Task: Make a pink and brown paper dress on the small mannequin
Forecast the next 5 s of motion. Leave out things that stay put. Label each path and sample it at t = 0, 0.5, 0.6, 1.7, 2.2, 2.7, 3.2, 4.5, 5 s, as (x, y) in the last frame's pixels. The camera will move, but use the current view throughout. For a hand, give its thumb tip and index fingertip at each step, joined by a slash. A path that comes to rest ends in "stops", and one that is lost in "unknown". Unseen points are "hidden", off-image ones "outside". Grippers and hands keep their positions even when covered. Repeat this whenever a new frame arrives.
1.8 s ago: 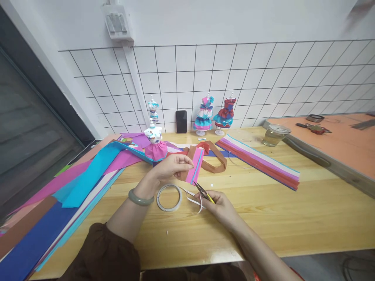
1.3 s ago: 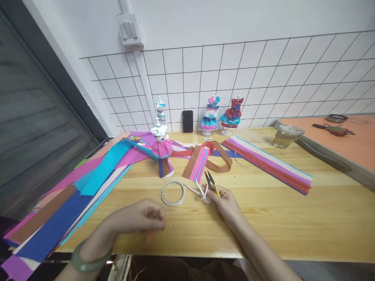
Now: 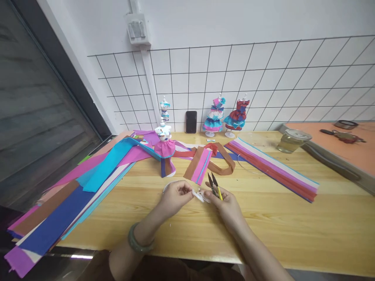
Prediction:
yellow and black thread snips: (216, 187) (236, 186) (241, 189) (251, 199) stops
white tape roll: (167, 187) (167, 187) (167, 187) (177, 196) (180, 210) (180, 216) (161, 213) (140, 193) (123, 180)
left hand: (196, 192)/(193, 195) (199, 219)/(204, 217) (202, 225)/(210, 219) (181, 186)/(188, 183) (177, 194)/(180, 197) (178, 202)/(181, 204) (158, 195)/(164, 192) (133, 186)/(133, 181) (118, 179)/(117, 174)
right hand: (206, 191)/(203, 186) (234, 190)/(234, 186) (244, 195)/(245, 191) (226, 213)/(223, 215) (246, 206)/(245, 204) (246, 206)/(246, 205) (248, 207)/(247, 209) unknown

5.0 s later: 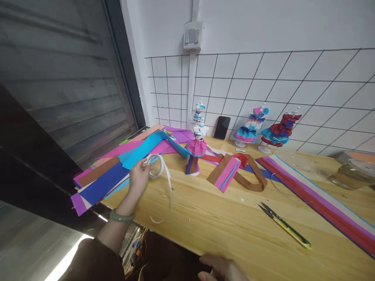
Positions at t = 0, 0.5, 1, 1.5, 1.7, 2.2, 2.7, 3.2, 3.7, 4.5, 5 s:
small mannequin with pink skirt: (196, 149) (196, 149) (197, 149) (196, 148) (196, 149) (196, 149) (196, 149) (197, 148) (209, 148) (218, 150) (218, 151)
left hand: (150, 164)/(149, 159) (157, 161)/(156, 160) (201, 140)/(189, 122) (205, 144)/(188, 123) (191, 145)/(178, 127) (158, 203)/(156, 208) unknown

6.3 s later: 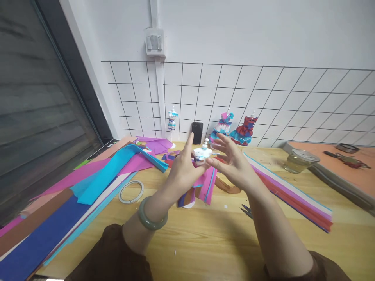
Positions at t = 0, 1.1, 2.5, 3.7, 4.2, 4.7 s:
pink and brown paper piece with blue stripe: (205, 186) hidden (206, 178) (237, 173) (244, 194) (252, 216)
small mannequin with pink skirt: (196, 172) (179, 163) (181, 166) (184, 148) stops
long red and brown paper strip: (227, 184) (227, 184) (227, 184) (208, 185) (223, 174) (209, 162)
left hand: (210, 162)/(192, 133) (185, 150)/(171, 126) (187, 157)/(182, 134) (225, 184)/(210, 139) (208, 171)/(210, 141) (210, 158)/(197, 134)

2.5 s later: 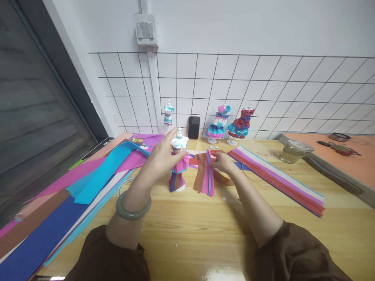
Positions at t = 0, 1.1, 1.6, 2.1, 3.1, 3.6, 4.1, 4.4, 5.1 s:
pink and brown paper piece with blue stripe: (204, 173) (235, 166) (242, 186) (249, 208) (224, 186) (208, 174) (209, 177) (210, 178) (206, 180)
small mannequin with pink skirt: (179, 162) (183, 142) stops
long red and brown paper strip: (223, 175) (206, 179) (220, 167) (205, 156) (229, 148) (237, 155) stops
left hand: (185, 152)/(179, 128) (224, 178)/(208, 133) (206, 166)/(208, 135) (208, 152)/(194, 128) (206, 161)/(202, 138) (206, 164)/(205, 141) (203, 164)/(199, 137) (196, 156)/(198, 140) (185, 152)/(190, 149)
right hand: (211, 163)/(211, 160) (240, 152)/(234, 148) unknown

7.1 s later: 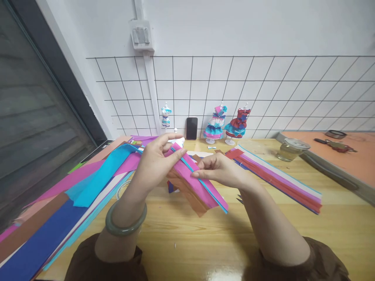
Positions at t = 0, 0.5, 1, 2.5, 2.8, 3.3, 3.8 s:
pink and brown paper piece with blue stripe: (196, 181) (188, 172) (182, 172) (217, 196) (224, 192) (219, 188) (223, 180)
small mannequin with pink skirt: (178, 143) (178, 143) (178, 143) (177, 162) (179, 162) (184, 160) (186, 170)
left hand: (188, 150)/(185, 136) (181, 145)/(176, 133) (175, 142)/(170, 131) (188, 154)/(167, 124) (189, 153)/(167, 125) (187, 149)/(169, 126) (185, 153)/(189, 137)
right hand: (194, 176)/(201, 182) (197, 183)/(207, 184) (204, 196)/(205, 195) (213, 180)/(217, 181) (210, 171)/(211, 175) (208, 167)/(208, 171) (209, 159)/(208, 164)

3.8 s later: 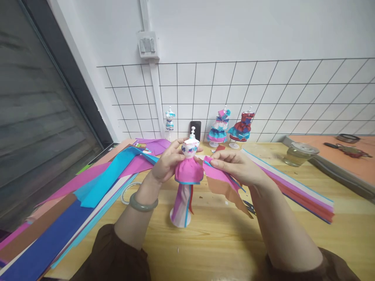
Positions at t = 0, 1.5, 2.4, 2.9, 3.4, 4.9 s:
pink and brown paper piece with blue stripe: (226, 184) (217, 180) (216, 180) (216, 180) (216, 181) (214, 178)
left hand: (188, 156)/(191, 140) (197, 161)/(200, 152) (198, 162)/(201, 154) (199, 162)/(202, 153) (200, 163)/(203, 154) (195, 153)/(194, 141)
right hand: (211, 163)/(210, 168) (204, 160)/(203, 164) (205, 158)/(207, 162) (205, 157)/(208, 163) stops

